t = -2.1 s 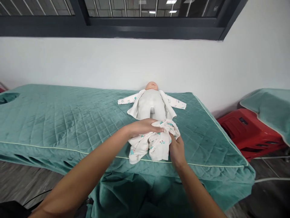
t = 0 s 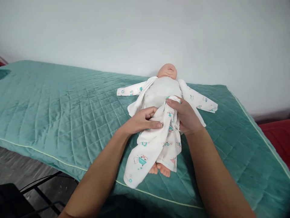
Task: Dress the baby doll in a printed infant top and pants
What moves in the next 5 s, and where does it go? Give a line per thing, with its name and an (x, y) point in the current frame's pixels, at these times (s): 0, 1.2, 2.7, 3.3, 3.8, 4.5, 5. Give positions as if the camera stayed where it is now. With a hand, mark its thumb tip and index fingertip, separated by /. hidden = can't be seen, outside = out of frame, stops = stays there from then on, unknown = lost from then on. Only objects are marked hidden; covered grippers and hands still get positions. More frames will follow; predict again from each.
white printed infant pants: (159, 140) (155, 136) (158, 136) (163, 156) (174, 173) (164, 168) (162, 165)
left hand: (164, 122)/(159, 118) (153, 111)/(152, 107) (162, 123)/(160, 112) (159, 145)/(155, 139) (162, 184)/(161, 166) (142, 170)/(142, 168) (142, 158)/(141, 156)
right hand: (165, 100)/(168, 105) (155, 121)/(150, 111) (159, 111)/(154, 105) (157, 137)/(154, 126) (157, 145)/(156, 136) (154, 156)/(154, 149) (157, 156)/(152, 146)

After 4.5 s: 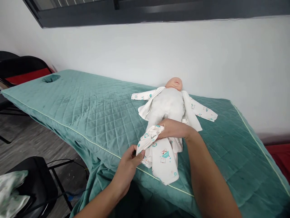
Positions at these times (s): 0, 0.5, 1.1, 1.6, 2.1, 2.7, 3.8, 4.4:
white printed infant pants: (161, 151) (160, 148) (155, 137) (159, 133) (159, 134) (160, 135) (162, 135) (164, 128)
left hand: (145, 148)/(145, 151) (146, 140)/(145, 142) (145, 121)/(145, 121) (148, 111)/(150, 109) (147, 111)/(149, 110) (149, 114)/(150, 111) (164, 125)/(162, 124) (160, 97)/(159, 99)
right hand: (154, 140)/(156, 138) (156, 140)/(154, 136) (156, 131)/(157, 129) (160, 120)/(157, 120) (157, 126)/(153, 120) (161, 119)/(161, 117) (169, 117)/(168, 115) (180, 104)/(180, 105)

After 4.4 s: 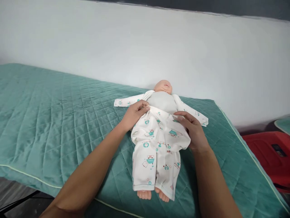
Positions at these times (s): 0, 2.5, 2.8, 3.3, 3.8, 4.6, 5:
left hand: (150, 107)/(149, 109) (145, 119)/(148, 117) (145, 116)/(146, 114) (143, 110)/(146, 108) (144, 108)/(144, 107) (144, 117)/(143, 111) (141, 114)/(143, 111)
right hand: (176, 116)/(174, 115) (177, 119)/(174, 117) (177, 120)/(175, 118) (173, 121)/(173, 119) stops

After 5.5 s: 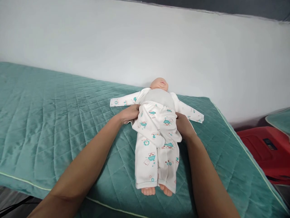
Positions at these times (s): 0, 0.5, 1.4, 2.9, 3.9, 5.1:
white printed infant pants: (157, 144) (159, 144) (158, 143) (157, 142) (155, 145) (156, 138)
left hand: (145, 117)/(148, 116) (148, 114)/(151, 110) (152, 107)/(152, 105) (150, 108)/(152, 104) (151, 109)/(149, 108) (147, 97)/(143, 98)
right hand: (169, 118)/(165, 117) (169, 118)/(165, 114) (171, 118)/(168, 115) (171, 117)/(168, 115) (167, 116)/(170, 110) (173, 98)/(175, 101)

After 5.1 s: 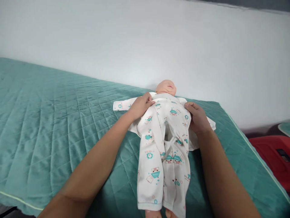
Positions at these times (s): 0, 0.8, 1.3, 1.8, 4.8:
left hand: (154, 101)/(150, 103) (146, 110)/(148, 110) unknown
right hand: (183, 104)/(186, 107) (181, 118)/(182, 121) (178, 117)/(175, 114) (181, 117)/(179, 115) (175, 120)/(173, 119)

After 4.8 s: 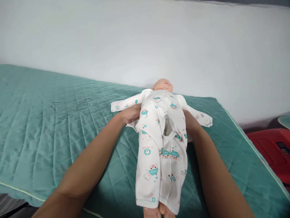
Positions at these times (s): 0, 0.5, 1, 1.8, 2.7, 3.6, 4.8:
white printed infant pants: (162, 144) (161, 144) (159, 142) (160, 141) (158, 142) (159, 134) (158, 148)
baby doll: (163, 122) (162, 121) (161, 119) (162, 121) (159, 124) (160, 124) (160, 135)
left hand: (149, 118)/(152, 112) (151, 115)/(154, 111) (153, 107)/(153, 109) (151, 110)/(153, 109) (154, 98)/(151, 101) (143, 105)/(147, 100) (127, 199)/(133, 196)
right hand: (171, 116)/(169, 115) (170, 116)/(170, 117) (172, 114)/(168, 114) (177, 110)/(177, 108) (166, 101)/(172, 105) (182, 109)/(178, 103) (162, 201)/(156, 207)

